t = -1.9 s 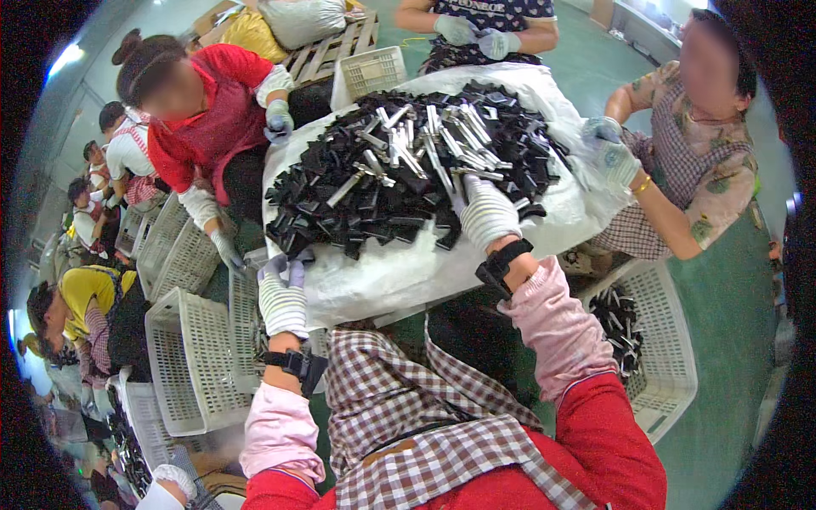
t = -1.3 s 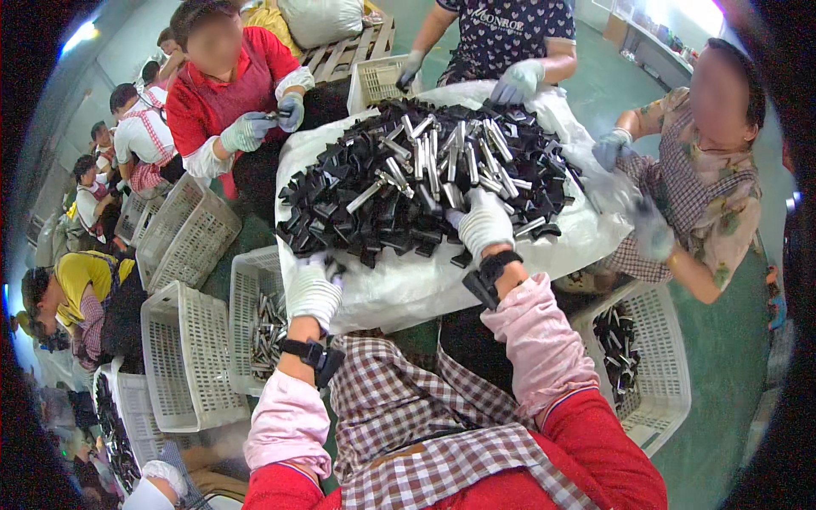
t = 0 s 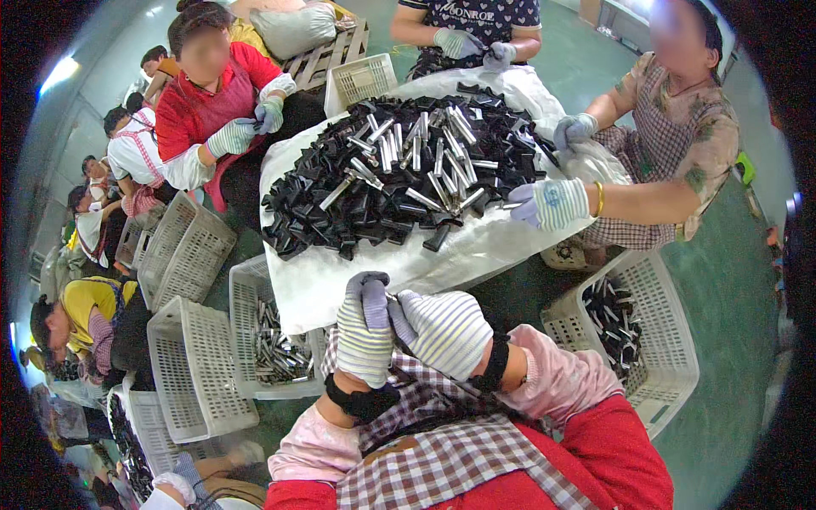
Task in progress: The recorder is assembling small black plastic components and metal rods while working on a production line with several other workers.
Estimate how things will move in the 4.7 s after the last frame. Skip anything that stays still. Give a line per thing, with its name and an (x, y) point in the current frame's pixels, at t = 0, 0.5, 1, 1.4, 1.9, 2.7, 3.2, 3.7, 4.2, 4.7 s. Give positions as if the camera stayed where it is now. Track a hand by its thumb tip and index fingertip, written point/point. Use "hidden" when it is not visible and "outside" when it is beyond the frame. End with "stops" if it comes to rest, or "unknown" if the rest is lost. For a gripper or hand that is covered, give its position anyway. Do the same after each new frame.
black plastic component: (386, 301) (402, 300) (417, 299) hidden hidden hidden hidden hidden hidden hidden
shiny metal rod: (393, 297) (415, 301) (436, 304) hidden hidden hidden hidden hidden hidden hidden
black plastic component: hidden hidden hidden hidden hidden (386, 273) (384, 286) (388, 294) (391, 302) (395, 310)
shiny metal rod: (471, 199) (471, 199) (471, 199) (471, 199) (471, 199) (450, 198) (397, 287) (399, 297) (402, 307) (405, 317)
left hand: (373, 286)/(385, 281) (387, 289)/(407, 297) (398, 276)/(424, 277) (357, 254)/(371, 258) (450, 253)/(434, 229) (368, 245)/(387, 252) (360, 267)/(389, 275) (387, 284)/(391, 283) (400, 299)/(405, 298) (384, 288)/(407, 301)
right hand: (394, 318)/(410, 314) (395, 317)/(408, 317) (443, 317)/(440, 298) (621, 294)/(624, 282) (596, 287)/(599, 278) (459, 209)/(454, 199) (402, 298)/(405, 283) (405, 314)/(421, 314) (400, 333)/(415, 329) (410, 330)/(421, 319)

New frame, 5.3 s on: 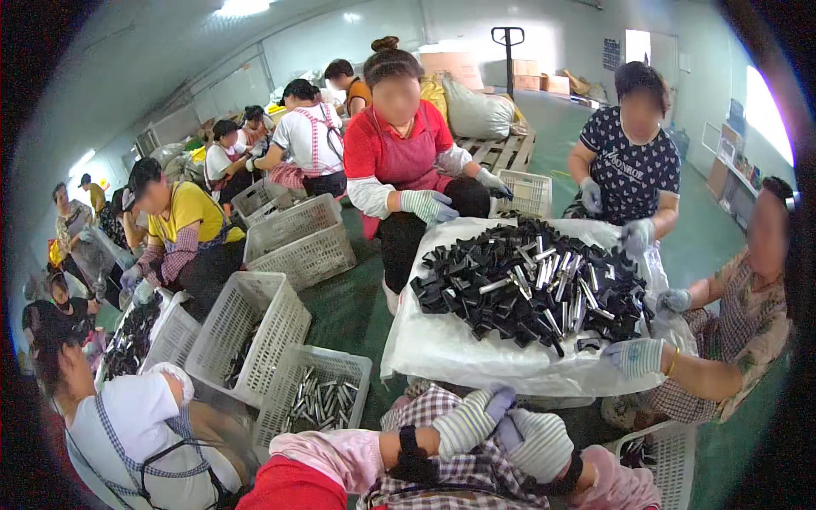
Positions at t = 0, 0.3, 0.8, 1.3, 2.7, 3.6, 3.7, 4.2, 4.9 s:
black plastic component: (498, 388) (497, 390) (497, 393) (529, 402) (518, 409) hidden hidden hidden hidden
shiny metal rod: (520, 397) (522, 401) (525, 408) (532, 418) (554, 419) hidden hidden hidden hidden
black plastic component: hidden hidden hidden hidden hidden hidden hidden (517, 315) (495, 341)
shiny metal rod: hidden hidden hidden hidden hidden (554, 315) (554, 315) (545, 309) (562, 333)
left hand: (510, 396)/(510, 397) (495, 378)/(497, 395) (495, 370)/(507, 389) (537, 383)/(536, 404) (518, 381)/(521, 399) (476, 334)/(472, 336) (496, 335)/(494, 323) (512, 337)/(522, 322) (491, 317)/(501, 323)
right hand: (496, 427)/(511, 430) (485, 405)/(499, 411) (515, 426)/(524, 408) (523, 432)/(532, 423) (547, 429)/(552, 419) (638, 458)/(640, 457) (629, 409)/(630, 400) (541, 320)/(544, 311) (557, 332)/(555, 327)

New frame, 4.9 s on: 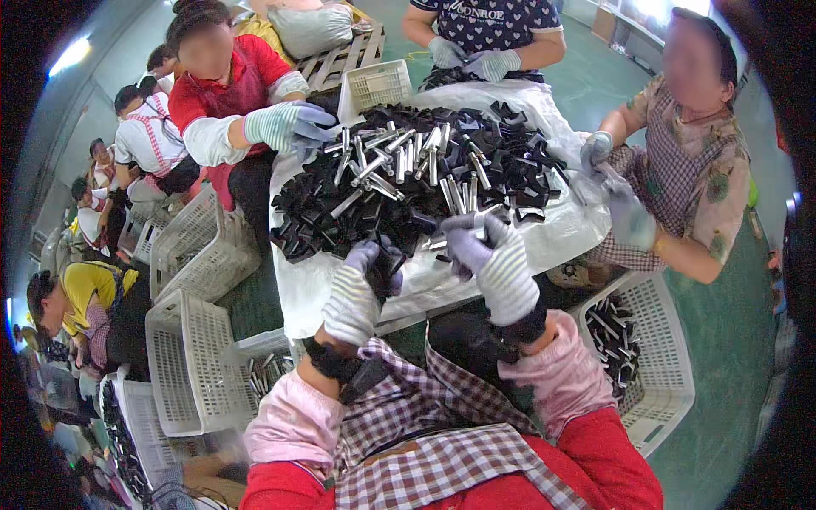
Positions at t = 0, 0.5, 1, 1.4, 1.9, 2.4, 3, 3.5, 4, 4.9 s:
black plastic component: (384, 268) (389, 323) hidden hidden hidden hidden hidden hidden hidden hidden
shiny metal rod: (446, 242) (371, 324) hidden hidden hidden hidden hidden hidden hidden hidden
left hand: (365, 243)/(383, 243) (363, 288)/(389, 296) (396, 293)/(405, 291) (391, 313)/(401, 308) (364, 318)/(385, 324) (380, 319)/(401, 320) (427, 340)/(431, 324) (408, 324)/(410, 314) (413, 316)/(419, 303) (424, 261)/(419, 250)
right hand: (449, 236)/(446, 229) (406, 328)/(394, 300) (421, 321)/(419, 308) (409, 342)/(414, 336) (389, 346)/(406, 341) (388, 357)/(404, 345) (436, 366)/(432, 349) (406, 339)/(398, 328) (420, 341)/(420, 327) (485, 221)/(472, 229)

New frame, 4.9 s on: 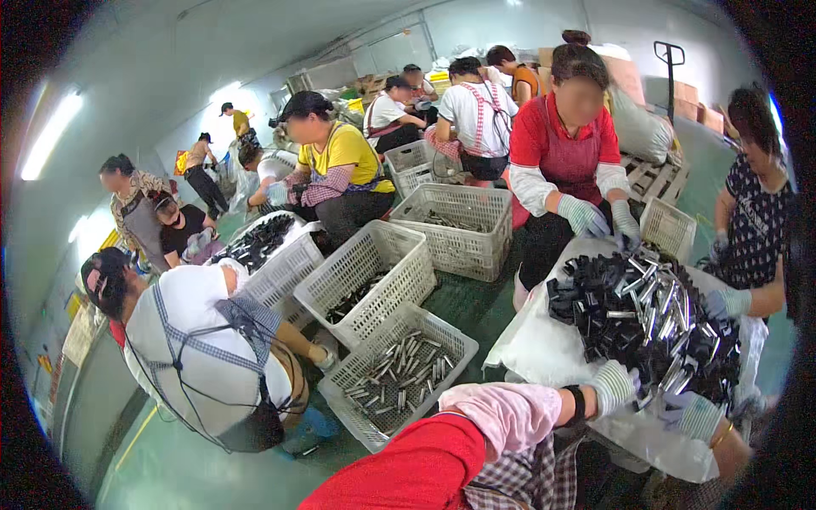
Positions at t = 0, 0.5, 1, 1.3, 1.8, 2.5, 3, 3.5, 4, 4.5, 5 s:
black plastic component: hidden hidden hidden hidden hidden (601, 357) (607, 377) (601, 392) (601, 405) hidden hidden
shiny metal rod: hidden hidden hidden hidden hidden (686, 379) (683, 372) (615, 393) (599, 413) hidden hidden
left hand: (621, 391)/(624, 381) (640, 381)/(646, 368) (623, 391)/(629, 377) (628, 394)/(632, 385) (633, 386)/(636, 374) (611, 363)/(608, 359) (623, 357)/(622, 367) (608, 365)/(613, 384) (607, 385)/(604, 399) (595, 406)/(590, 411) (596, 405)/(590, 419)
right hand: (672, 401)/(660, 400) (710, 436)/(711, 429) (648, 408)/(656, 389) (667, 375)/(669, 372) (686, 386)/(689, 383) (678, 396)/(686, 386) (681, 375)/(694, 370) (613, 409)/(624, 392) (593, 425)/(602, 423) (580, 426)/(581, 433) (583, 433)/(583, 438)

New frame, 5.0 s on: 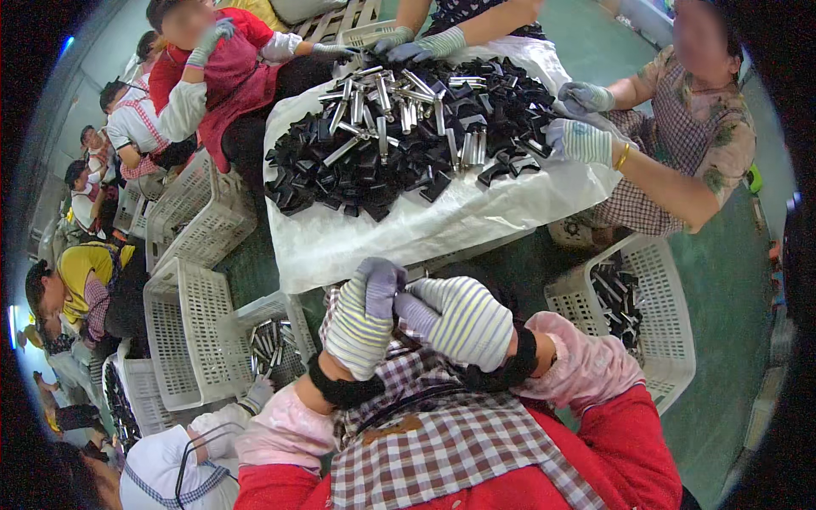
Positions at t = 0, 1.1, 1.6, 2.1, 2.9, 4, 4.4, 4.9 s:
black plastic component: hidden (429, 274) (424, 277) (398, 274) (395, 240) (407, 292) (414, 289) (422, 287)
shiny metal rod: hidden (437, 279) (426, 287) (412, 291) hidden hidden hidden hidden
shiny metal rod: hidden hidden hidden hidden (456, 147) hidden hidden (448, 285)
left hand: (384, 267)/(400, 278) (416, 242)/(436, 259) (411, 264)/(423, 274) (380, 256)/(401, 261) (394, 220)/(395, 223) (392, 275)/(404, 283) (392, 276)/(403, 284) (399, 271)/(413, 264)
right hand: (400, 304)/(411, 303) (447, 298)/(456, 283) (418, 305)/(422, 309) (418, 298)/(433, 301) (450, 172)/(447, 163) (404, 319)/(417, 308) (403, 310)/(420, 301) (449, 292)/(452, 274)

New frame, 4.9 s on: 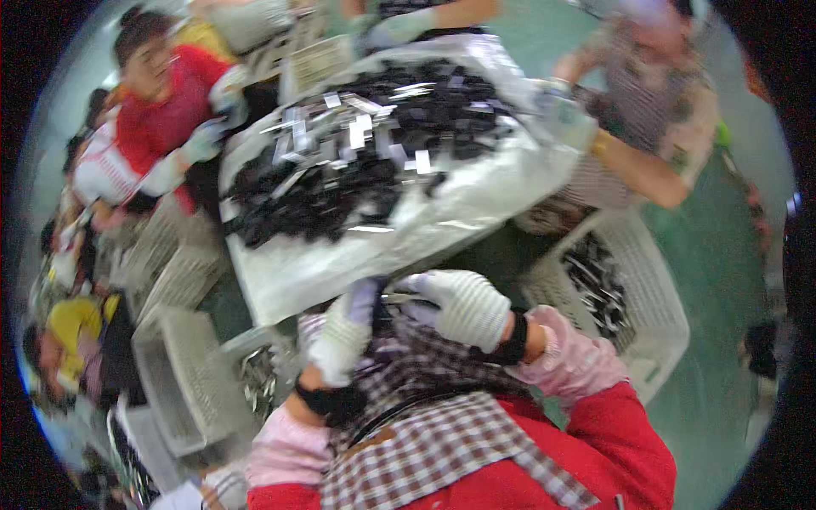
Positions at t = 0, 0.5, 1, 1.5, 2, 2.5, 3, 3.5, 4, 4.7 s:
black plastic component: hidden hidden hidden (313, 247) (322, 253) (334, 259) (351, 277) (343, 307) (351, 310) (358, 315)
shiny metal rod: (370, 229) (370, 229) (370, 229) (353, 235) (354, 241) (356, 248) (370, 264) (357, 292) (357, 322) (359, 328)
left hand: (355, 292)/(368, 282) (348, 243)/(357, 240) (339, 249)/(327, 231) (322, 259)/(307, 243) (321, 228)/(319, 238) (353, 264)/(343, 243) (359, 281)/(358, 258) (316, 283)/(348, 288) (327, 290)/(351, 300) (338, 301)/(359, 310)
right hand: (404, 305)/(406, 287) (637, 319)/(642, 312) (437, 258)/(429, 236) (372, 228)/(371, 228) (369, 263)/(366, 247) (357, 272)/(349, 256) (366, 285)/(360, 269) (368, 309)/(368, 288) (368, 338)/(377, 321) (361, 336)/(376, 333)

